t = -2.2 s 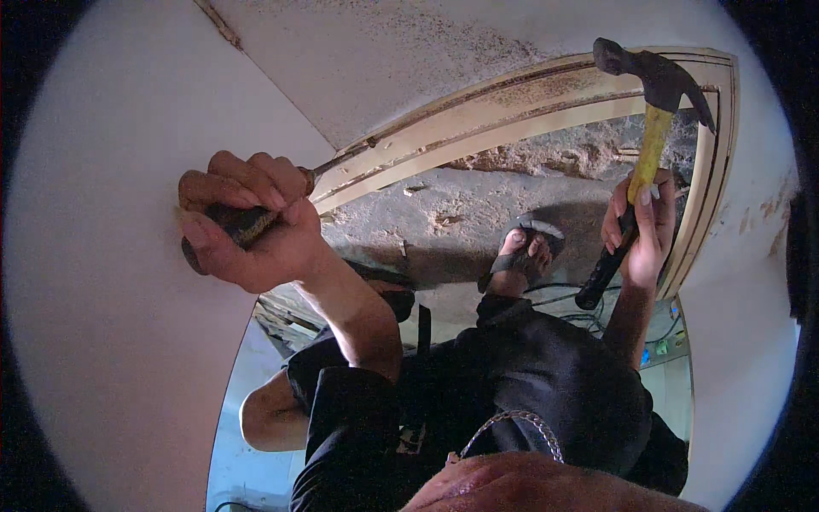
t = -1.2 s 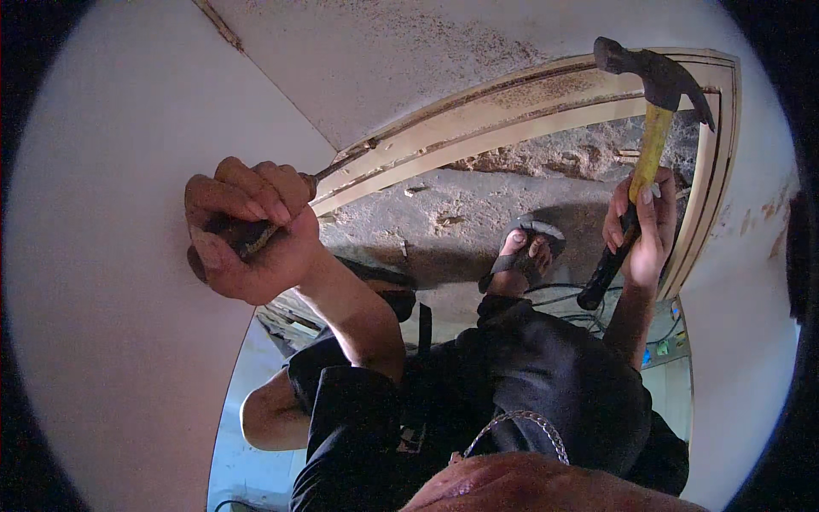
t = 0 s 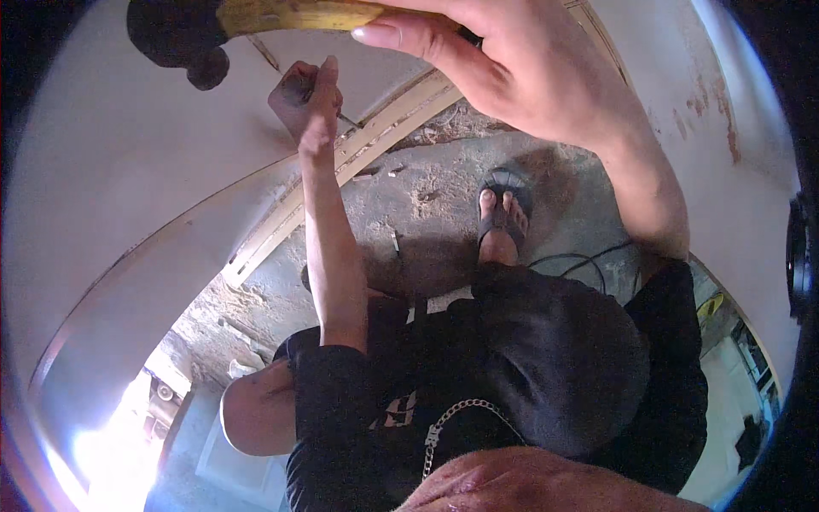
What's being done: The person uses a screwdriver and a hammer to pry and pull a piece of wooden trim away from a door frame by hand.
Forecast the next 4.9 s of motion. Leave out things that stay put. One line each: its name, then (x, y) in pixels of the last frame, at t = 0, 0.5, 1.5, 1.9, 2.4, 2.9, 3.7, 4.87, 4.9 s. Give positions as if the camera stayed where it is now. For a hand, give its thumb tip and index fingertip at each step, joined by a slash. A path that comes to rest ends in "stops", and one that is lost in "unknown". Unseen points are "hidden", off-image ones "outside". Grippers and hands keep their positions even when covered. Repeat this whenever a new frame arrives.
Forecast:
claw hammer with yellow and black handle: (339, 15) (352, 13) (240, 28) (431, 27) (443, 57) (592, 98) (579, 124) (510, 142) (507, 154)
screwdriver with amber handle: (317, 101) (322, 96) (334, 94) (331, 101) (339, 100) (422, 121) (455, 132) (284, 183) (286, 182)
left hand: (330, 64)/(322, 81) (333, 59)/(328, 80) (360, 65)/(353, 84) (358, 76)/(345, 86) (370, 81)/(358, 92) (460, 105)/(448, 110) (513, 134)/(494, 129) (239, 216)/(257, 197) (241, 212)/(259, 194)
right hand: (390, 47)/outside (391, 40)/outside (416, 26)/outside (462, 53)/(417, 0) (475, 90)/(447, 51) (597, 107)/(593, 80) (584, 136)/(582, 116) (526, 168)/(511, 116) (524, 180)/(504, 125)

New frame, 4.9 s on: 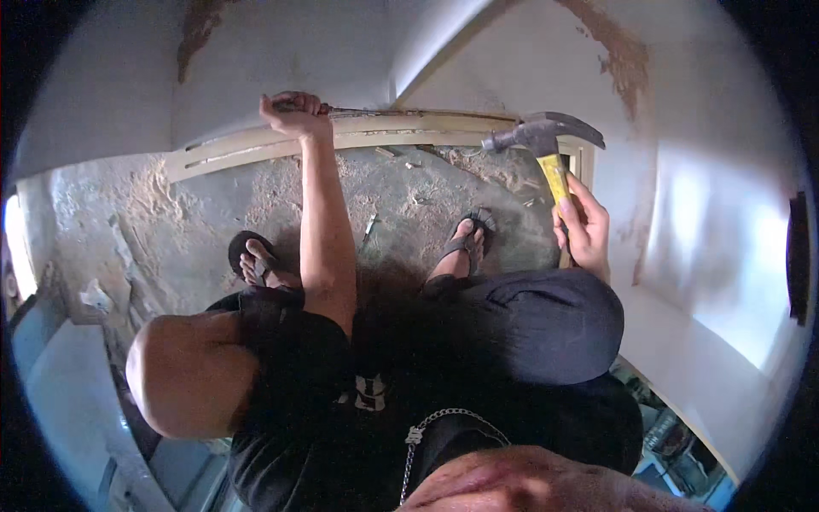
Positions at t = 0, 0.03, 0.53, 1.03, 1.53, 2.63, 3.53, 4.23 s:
claw hammer with yellow and black handle: (557, 183) (559, 187) (454, 89) (235, 75) (241, 66) (248, 90) (227, 107) (217, 117)
screwdriver with amber handle: (325, 109) (327, 109) (344, 114) (347, 112) (352, 112) (352, 114) (354, 108) (360, 107)
left hand: (257, 104)/(292, 101) (261, 103)/(293, 101) (290, 105)/(318, 105) (317, 94)/(329, 101) (318, 98)/(330, 107) (306, 97)/(330, 98) (324, 86)/(338, 90) (335, 87)/(346, 92)
right hand: (562, 201)/(561, 171) (565, 204)/(564, 172) (468, 128)/(451, 55) (244, 73)/(233, 65) (256, 60)/(233, 54) (258, 86)/(247, 82) (242, 98)/(225, 107) (235, 103)/(245, 94)

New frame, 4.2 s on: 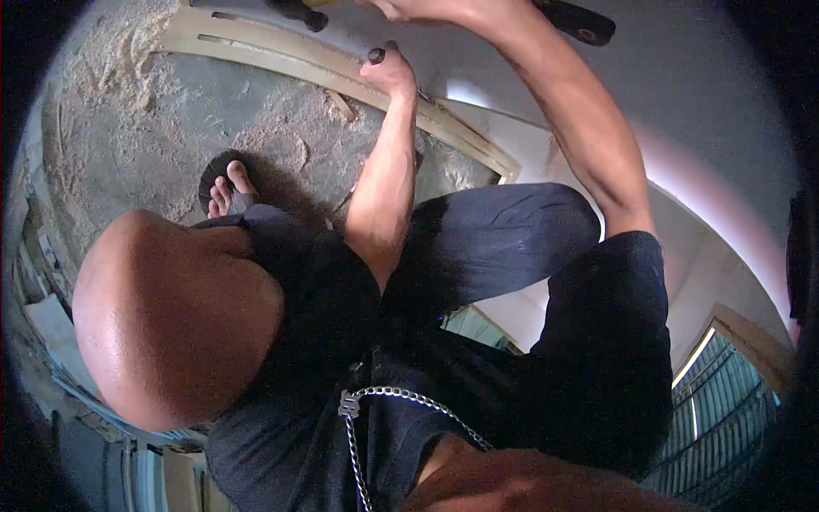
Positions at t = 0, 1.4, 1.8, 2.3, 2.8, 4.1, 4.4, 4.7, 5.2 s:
claw hammer with yellow and black handle: (330, 4) (331, 25) outside (363, 34) (366, 14) (356, 23) (547, 33) (397, 10) (658, 91)
screwdriver with amber handle: (394, 72) (399, 74) (403, 70) (407, 72) (407, 71) (407, 76) (398, 74) (398, 74) (407, 82)
left hand: (384, 41)/(390, 51) (402, 47)/(403, 55) (410, 50)/(410, 61) (406, 49)/(404, 57) (410, 49)/(406, 57) (410, 50)/(405, 55) (408, 51)/(403, 62) (406, 53)/(404, 64) (413, 52)/(411, 67)
right hand: (381, 14)/(383, 10) (363, 22)/(350, 22) outside (391, 32)/(353, 19) (401, 27)/(376, 7) (392, 35)/(349, 14) (368, 16)/(339, 0) (440, 25)/(416, 11) (656, 89)/(647, 72)

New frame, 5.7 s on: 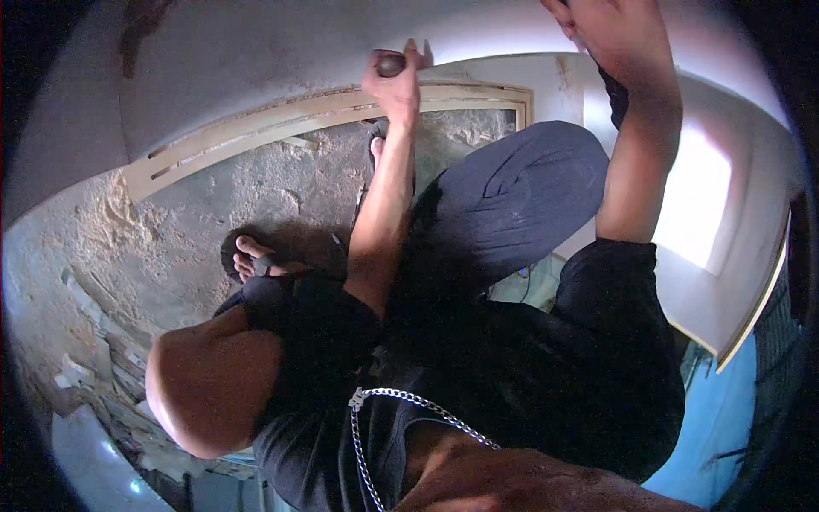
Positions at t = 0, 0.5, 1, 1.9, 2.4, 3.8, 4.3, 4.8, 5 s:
claw hammer with yellow and black handle: (612, 83) (495, 135) (463, 188) (453, 174) stops
screwdriver with amber handle: (394, 69) (296, 85) (289, 130) (359, 140) (357, 138) (323, 126) stops
left hand: (398, 43)/(392, 56) (229, 92)/(254, 105) (305, 82)/(288, 78) (390, 121)/(381, 92) (386, 108)/(376, 97) (369, 97)/(351, 94) stops
right hand: outside (485, 149)/(479, 131) (466, 202)/(470, 190) (399, 94)/(405, 87) (413, 99)/(416, 92) (393, 98)/(403, 87) (388, 94)/(395, 78) (453, 118)/(454, 118) (455, 129)/(456, 127)

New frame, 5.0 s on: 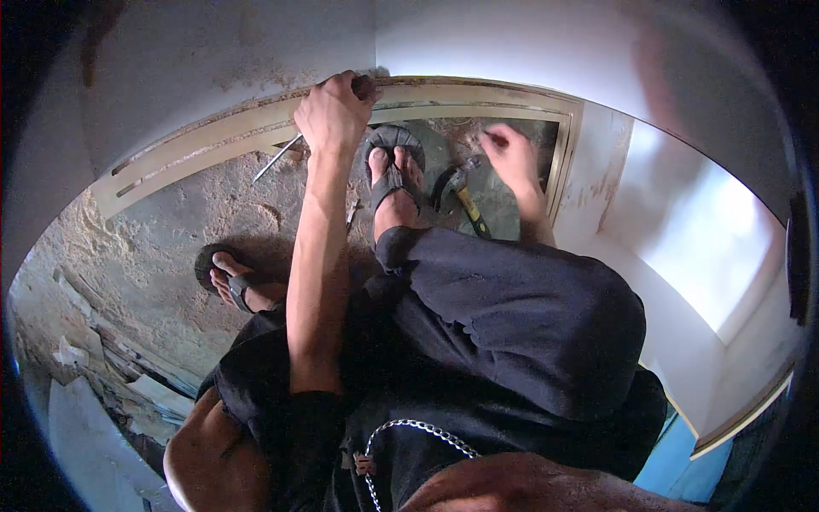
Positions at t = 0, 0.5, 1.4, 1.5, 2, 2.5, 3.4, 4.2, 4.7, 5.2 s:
screwdriver with amber handle: (310, 127) (312, 125) (313, 125) (315, 124) (288, 106) (259, 147) (249, 154) (251, 136) (215, 157) (209, 191)
left hand: (383, 91)/(357, 82) (382, 89)/(358, 82) (383, 90)/(359, 80) (382, 89)/(360, 78) (336, 97)/(320, 86) (261, 88)/(263, 74) (233, 92)/(249, 69) (161, 125)/(207, 101) (130, 188)/(161, 154) (128, 218)/(153, 191)
right hand: (484, 136)/(486, 133) (410, 85)/(423, 78) (454, 147)/(451, 133) (451, 125)/(451, 110) (417, 81)/(422, 73) (428, 122)/(427, 119) (413, 81)/(423, 73) (437, 107)/(440, 86) (413, 101)/(423, 87) (414, 108)/(426, 88)

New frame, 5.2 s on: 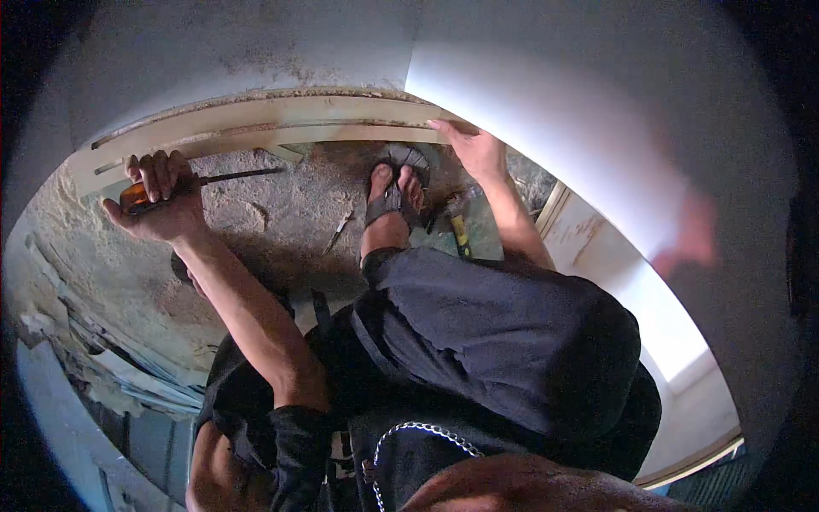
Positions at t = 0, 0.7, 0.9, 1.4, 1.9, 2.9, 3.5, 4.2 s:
claw hammer with yellow and black handle: (459, 232) (459, 232) (459, 232) (459, 232) (459, 232) (459, 232) (456, 223) (499, 243)
screwdriver with amber handle: (195, 183) (196, 179) (197, 179) (196, 178) (198, 178) (198, 172) (297, 100) (336, 92)
left hand: (104, 207)/(134, 177) (102, 200)/(134, 171) (103, 197)/(136, 170) (105, 197)/(136, 172) (106, 192)/(137, 169) (105, 187)/(137, 168) (198, 98)/(232, 87) (242, 70)/(282, 72)
right hand: (429, 127)/(445, 106) (467, 103)/(471, 96) (462, 104)/(466, 96) (431, 129)/(448, 108) (434, 124)/(448, 103) (454, 135)/(477, 106) (455, 229)/(467, 214) (485, 243)/(492, 238)

